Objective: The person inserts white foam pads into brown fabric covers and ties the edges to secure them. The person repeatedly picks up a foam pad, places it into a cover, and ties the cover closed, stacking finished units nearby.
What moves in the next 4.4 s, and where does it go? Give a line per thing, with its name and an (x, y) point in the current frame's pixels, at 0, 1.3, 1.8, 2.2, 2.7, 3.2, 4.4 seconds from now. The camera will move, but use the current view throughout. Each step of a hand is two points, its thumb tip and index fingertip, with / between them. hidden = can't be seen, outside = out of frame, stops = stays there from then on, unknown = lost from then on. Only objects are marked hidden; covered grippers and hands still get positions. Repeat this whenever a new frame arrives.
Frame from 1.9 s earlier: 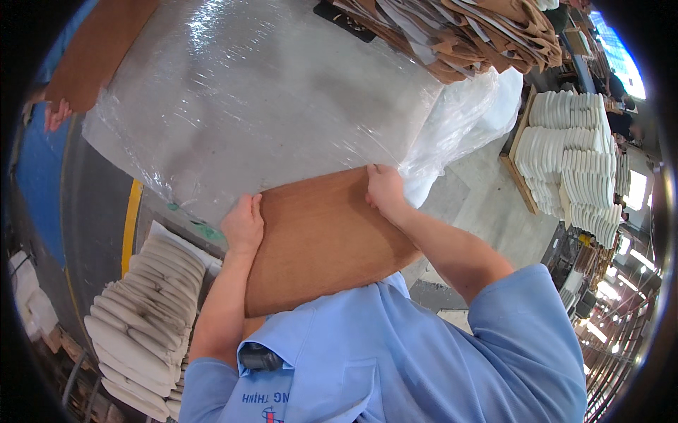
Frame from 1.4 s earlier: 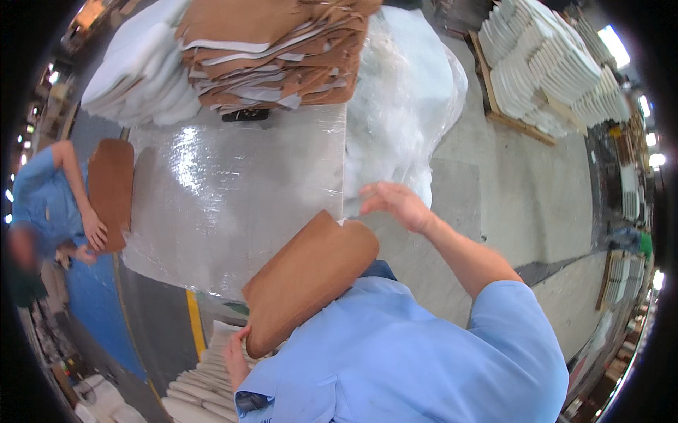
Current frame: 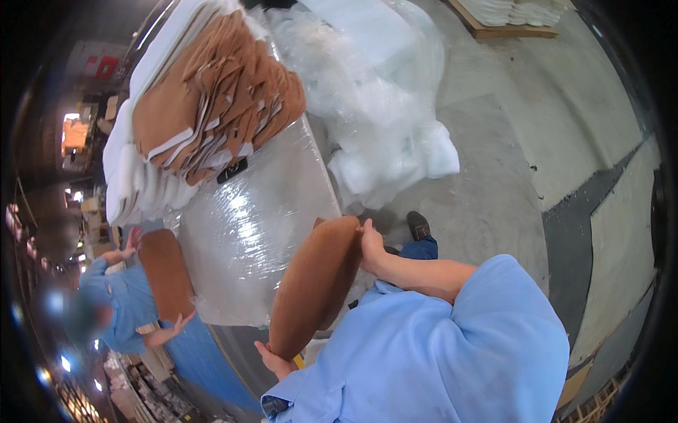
brown fabric-covered foam cushion: (315, 283) (344, 248) (305, 281) (267, 243) (317, 265) (326, 265) (330, 269)
left hand: (254, 340)/(272, 335) (331, 313)/(302, 298) (297, 290)/(271, 273) (263, 279)/(274, 266) (299, 278)/(301, 276) (296, 267)/(298, 268) (289, 270)/(292, 276)
right hand: (368, 218)/(353, 227) (364, 200)/(368, 211) (320, 272)/(296, 248) (269, 235)/(269, 208) (329, 297)/(334, 278) (288, 261)/(285, 252) (285, 236)/(291, 232)

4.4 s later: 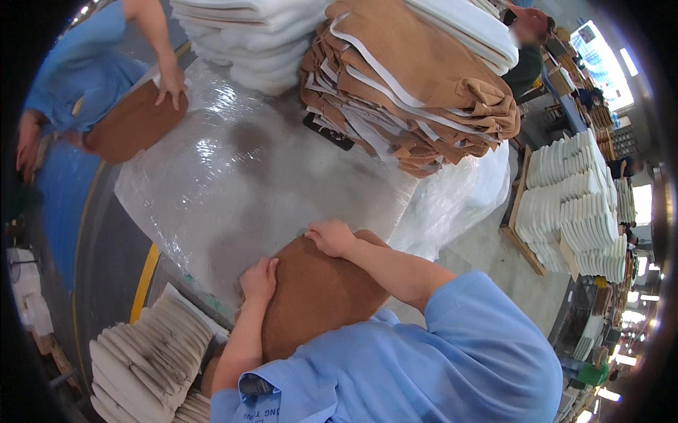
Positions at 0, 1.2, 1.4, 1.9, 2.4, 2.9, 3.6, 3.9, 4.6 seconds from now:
brown fabric-covered foam cushion: (318, 296) (319, 288) (308, 283) (310, 284) (318, 275) (339, 275) (335, 269) (330, 278) (325, 265)
left hand: (277, 260)/(270, 265) (239, 293)/(241, 301) (211, 299)/(219, 295) (225, 334)/(242, 332) (290, 331)/(282, 303) (348, 224)/(343, 191) (362, 176)/(360, 172) (350, 183)/(349, 185) (330, 190)/(329, 193)
right hand: (308, 234)/(312, 234) (350, 225)/(364, 224) (378, 200)/(372, 211) (420, 190)/(385, 187) (411, 178)/(387, 163) (379, 200)/(372, 195) (360, 186)/(362, 188) (347, 211)/(356, 216) (336, 167)/(326, 164)

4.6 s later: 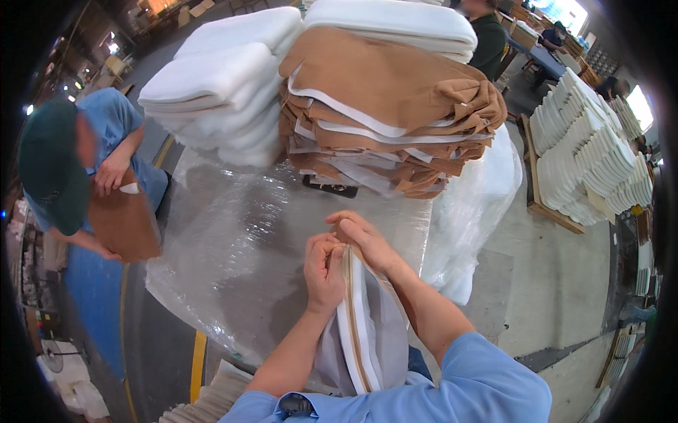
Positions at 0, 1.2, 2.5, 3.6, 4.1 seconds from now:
brown fabric-covered foam cushion: (358, 317) (340, 330) (291, 343) (363, 316) (369, 319)
left hand: (341, 247)/(341, 250) (251, 372)/(231, 318) (213, 397)/(207, 378) (376, 404)/(353, 379) (346, 242)/(335, 224)
right hand: (340, 223)/(330, 222) (429, 216)/(365, 230) (366, 255)/(338, 259) (343, 203)/(347, 204) (342, 216)/(337, 219)

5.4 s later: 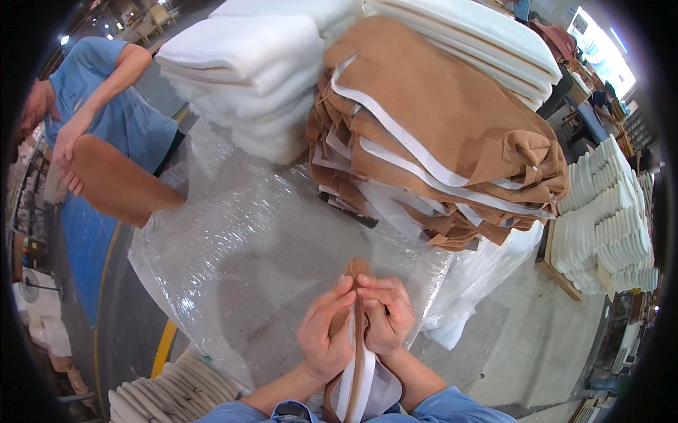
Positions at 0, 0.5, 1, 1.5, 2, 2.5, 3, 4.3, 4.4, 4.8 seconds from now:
brown fabric-covered foam cushion: (358, 349) (370, 354) (366, 355) (369, 346) (372, 336) (381, 344) (375, 355) (409, 362) (408, 368) (331, 356)
left hand: (348, 311)/(352, 298) (347, 298)/(351, 281) (459, 299)/(449, 281) (325, 202)/(372, 206) (360, 244)/(380, 266) (369, 251)/(390, 275) (365, 251)/(389, 254) (327, 385)/(324, 381) (320, 381)/(328, 378) (253, 357)/(239, 341)
right hand: (363, 294)/(363, 291) (364, 297)/(358, 292) (373, 314)/(367, 306) (370, 309)/(368, 309) (382, 327)/(378, 325) (384, 328)/(380, 328) (447, 289)/(402, 285) (485, 302)/(474, 283) (485, 318)/(479, 295) (408, 313)/(425, 287)

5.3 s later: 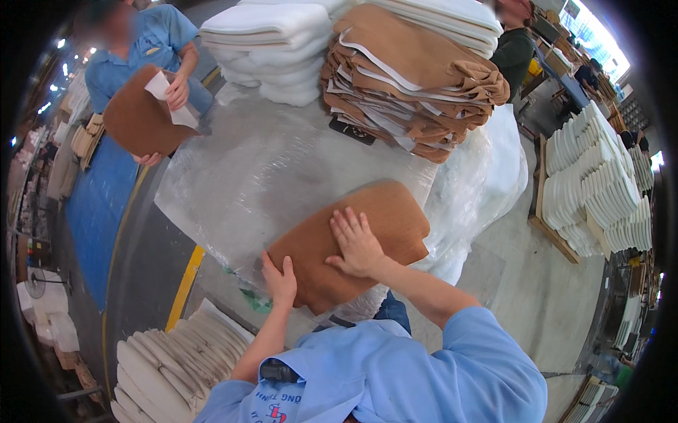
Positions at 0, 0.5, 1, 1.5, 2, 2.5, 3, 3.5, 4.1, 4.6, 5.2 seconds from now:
brown fabric-covered foam cushion: (347, 245) (352, 247) (350, 247) (343, 245) (337, 254) (329, 244) (325, 253) (332, 255) (313, 261) (308, 264) (295, 260)
left hand: (287, 257)/(262, 250) (311, 262)/(294, 237) (330, 302)/(332, 274) (253, 258)/(267, 255) (234, 276)/(253, 269) (232, 262)/(247, 255) (244, 255)/(243, 248) (258, 277)/(248, 245) (275, 252)/(277, 238) (302, 264)/(306, 255) (247, 248)/(250, 235)
right hand: (327, 259)/(335, 218) (341, 264)/(338, 235) (353, 284)/(343, 263) (418, 183)/(411, 189) (435, 217)/(411, 222) (429, 211)/(410, 211) (395, 214)/(406, 203) (415, 272)/(417, 243) (346, 254)/(335, 231) (310, 246)/(298, 231) (287, 217)/(279, 205)

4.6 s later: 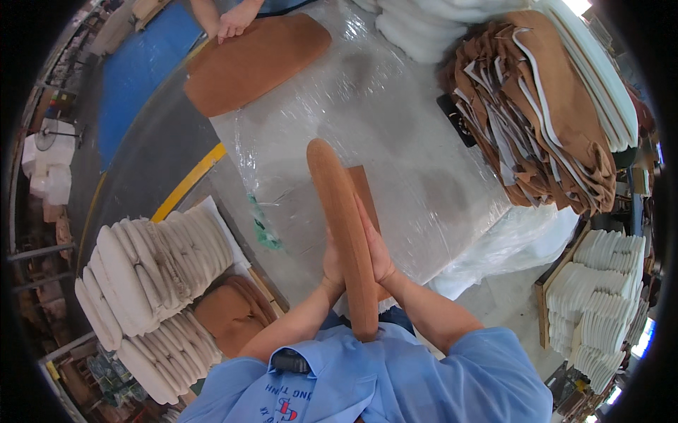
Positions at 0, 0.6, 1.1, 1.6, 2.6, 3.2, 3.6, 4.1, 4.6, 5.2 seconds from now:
brown fabric-covered foam cushion: (347, 238) (337, 232) (350, 236) (339, 232) (386, 220) (366, 235) (370, 223) (257, 284) (231, 347) (230, 336)
left hand: (340, 233)/(347, 221) (291, 195)/(298, 174) (315, 189)/(316, 170) (334, 246)/(343, 232) (385, 301)/(389, 292) (298, 235)/(277, 229) (304, 228)/(300, 228) (237, 331)/(245, 317) (240, 386)/(244, 379) (254, 373)/(262, 373)
right hand: (364, 227)/(355, 197) (357, 182)/(348, 158) (349, 177)/(337, 158) (360, 233)/(350, 209) (435, 219)/(432, 186) (445, 261)/(453, 234) (435, 267)/(425, 252) (278, 356)/(250, 278) (186, 342)/(184, 330) (304, 295)/(304, 286)

